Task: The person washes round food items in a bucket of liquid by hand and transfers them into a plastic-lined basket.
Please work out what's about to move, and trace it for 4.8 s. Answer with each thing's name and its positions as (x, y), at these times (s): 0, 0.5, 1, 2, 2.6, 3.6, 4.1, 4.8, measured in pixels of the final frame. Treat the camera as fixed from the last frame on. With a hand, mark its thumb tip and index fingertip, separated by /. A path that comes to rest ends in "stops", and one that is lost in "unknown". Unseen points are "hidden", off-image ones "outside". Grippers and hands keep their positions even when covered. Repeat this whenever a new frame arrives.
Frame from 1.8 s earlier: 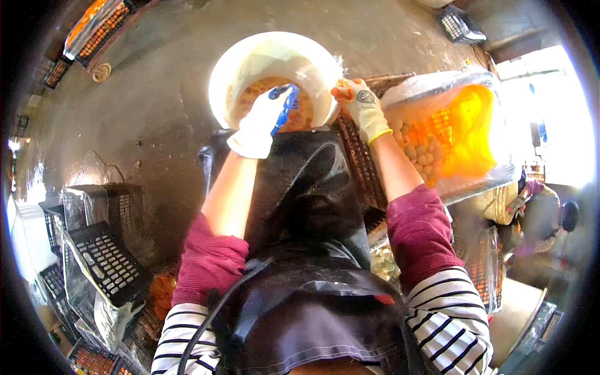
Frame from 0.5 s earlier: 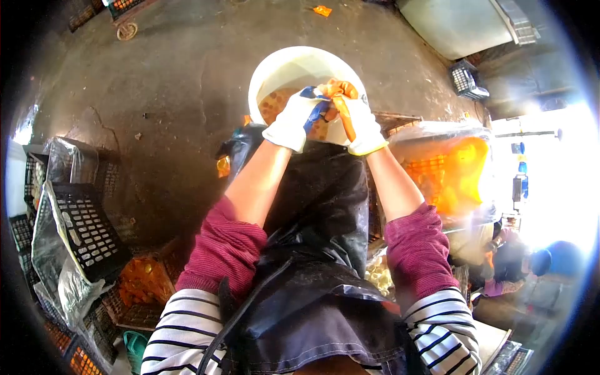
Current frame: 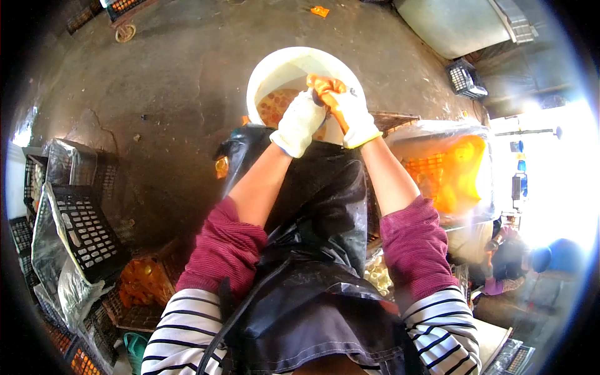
pale egg: (320, 97) (374, 97) hidden hidden hidden hidden hidden hidden
pale egg: hidden hidden hidden hidden (332, 104) (316, 103) (327, 104) hidden
left hand: (325, 96)/(325, 93) (304, 74)/(316, 78) (306, 87)/(315, 89) (332, 102)/(331, 103) (342, 109)/(344, 97) (314, 89)/(316, 90) (291, 74)/(306, 83) (312, 90)/(322, 94)
right hand: (320, 94)/(316, 83) (384, 83)/(381, 76) (412, 277)/(415, 278) (400, 195)/(403, 186) (325, 118)/(325, 107) (329, 96)/(315, 91) (341, 104)/(333, 98) (419, 240)/(419, 235)

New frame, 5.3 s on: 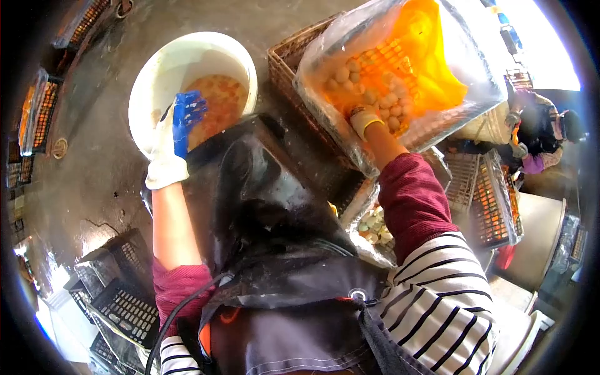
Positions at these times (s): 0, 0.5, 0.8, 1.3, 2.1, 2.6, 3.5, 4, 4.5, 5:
pale egg: hidden hidden (273, 55) (250, 70) (216, 71) hidden hidden hidden hidden hidden
pale egg: hidden hidden hidden hidden hidden hidden hidden (235, 70) (172, 105) (173, 103)
left hand: (184, 98)/(196, 95) (174, 102)/(190, 99) (171, 104)/(187, 96) (172, 101)/(185, 95) (182, 104)/(188, 97) (178, 102)/(192, 97) (194, 103)/(201, 97) (192, 105)/(198, 100) (162, 109)/(167, 93) (162, 108)/(169, 102)
right hand: (360, 126)/(357, 124) (357, 130)/(352, 117) (273, 57)/(272, 51) (253, 54)/(249, 58) (209, 49)/(205, 54) (420, 196)/(425, 189) (357, 145)/(347, 120) (230, 63)/(230, 57) (174, 107)/(175, 103) (175, 100)/(171, 96)

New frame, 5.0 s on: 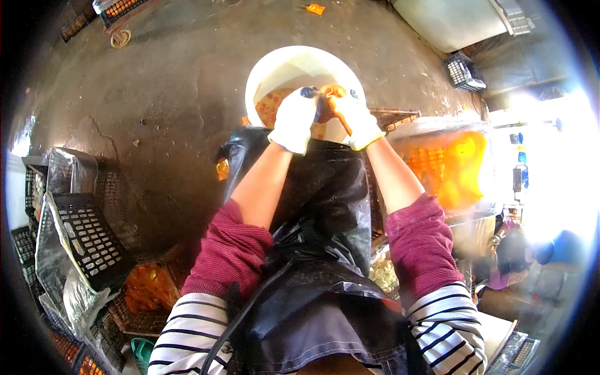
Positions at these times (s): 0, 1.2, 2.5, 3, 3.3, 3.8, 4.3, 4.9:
pale egg: (323, 98) (346, 89) hidden hidden hidden hidden hidden hidden
pale egg: hidden hidden hidden (405, 169) (351, 110) (324, 98) (326, 92) (318, 90)
left hand: (316, 95)/(318, 95) (295, 78)/(311, 82) (334, 93)/(337, 98) (340, 105)/(341, 106) (351, 111)/(349, 98) (316, 96)/(321, 90) (320, 85)/(328, 85) (309, 77)/(320, 75)
right hand: (327, 98)/(323, 92) (369, 79)/(358, 80) (407, 162)/(406, 153) (400, 174)/(399, 166) (356, 113)/(348, 105) (333, 95)/(329, 89) (330, 86)/(325, 82) (312, 83)/(309, 73)

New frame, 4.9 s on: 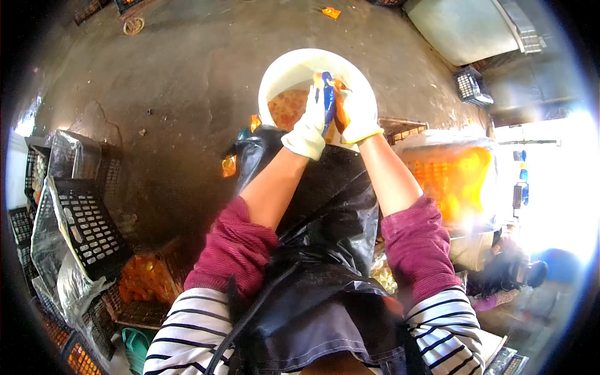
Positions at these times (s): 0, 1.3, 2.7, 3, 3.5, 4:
pale egg: hidden hidden (404, 163) (379, 118) (352, 109) (343, 110)
left hand: (326, 81)/(336, 80) (316, 81)/(334, 90) (330, 90)/(340, 96) (328, 89)/(339, 100) (361, 108)/(360, 99) (345, 101)/(348, 104)
right hand: (328, 88)/(325, 77) (433, 260)/(429, 261) (411, 162)/(408, 154) (375, 117)/(379, 108) (357, 105)/(344, 101) (340, 108)/(334, 105)

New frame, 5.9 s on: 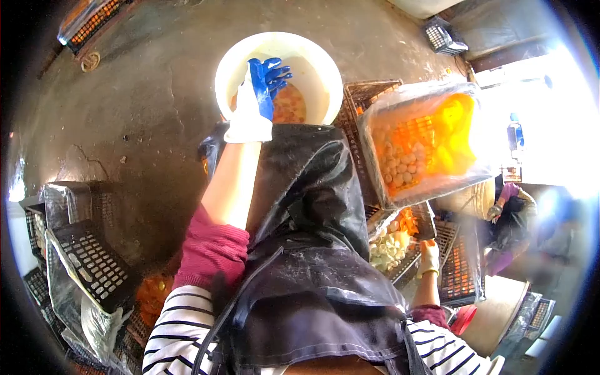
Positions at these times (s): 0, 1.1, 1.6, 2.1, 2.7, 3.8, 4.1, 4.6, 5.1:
pale egg: hidden hidden hidden hidden hidden (347, 88) (311, 76) (300, 80) (294, 77)
left hand: (254, 60)/(278, 62) (214, 48)/(235, 43) (217, 57)/(243, 51) (238, 59)/(259, 56) (259, 59)/(275, 61) (283, 68)/(296, 75) (285, 66)/(299, 70) (286, 73)/(295, 70) (291, 70)/(298, 72)
right hand: (424, 232)/(421, 234) (276, 99)/(276, 99) (323, 65)/(310, 63) (426, 229)/(428, 226) (403, 166)/(403, 156) (361, 70)/(348, 74) (320, 56)/(312, 57) (298, 59)/(294, 58) (289, 64)/(288, 57)

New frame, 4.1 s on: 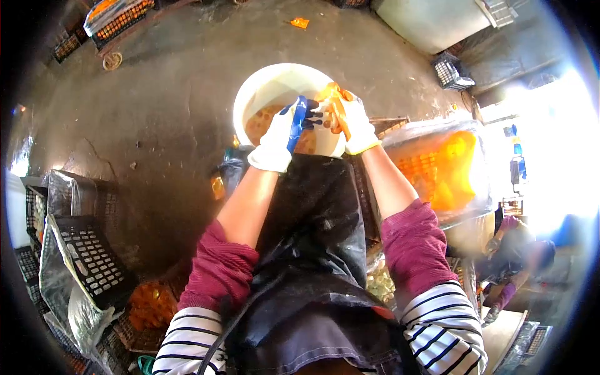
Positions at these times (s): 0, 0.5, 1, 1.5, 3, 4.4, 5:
pale egg: (325, 112) (315, 114) (310, 111) (316, 108) (298, 109) (325, 94) (309, 103)
left hand: (304, 100)/(316, 105) (304, 107)/(312, 105) (309, 105)/(315, 106) (286, 96)/(296, 95) (281, 95)/(294, 95) (285, 94)/(301, 101) (278, 88)/(297, 89)
right hand: (335, 93)/(328, 94) (315, 93)/(311, 92) (306, 98)/(305, 91) (320, 83)/(311, 84) (304, 97)/(297, 89) (324, 83)/(314, 82) (310, 84)/(301, 90)

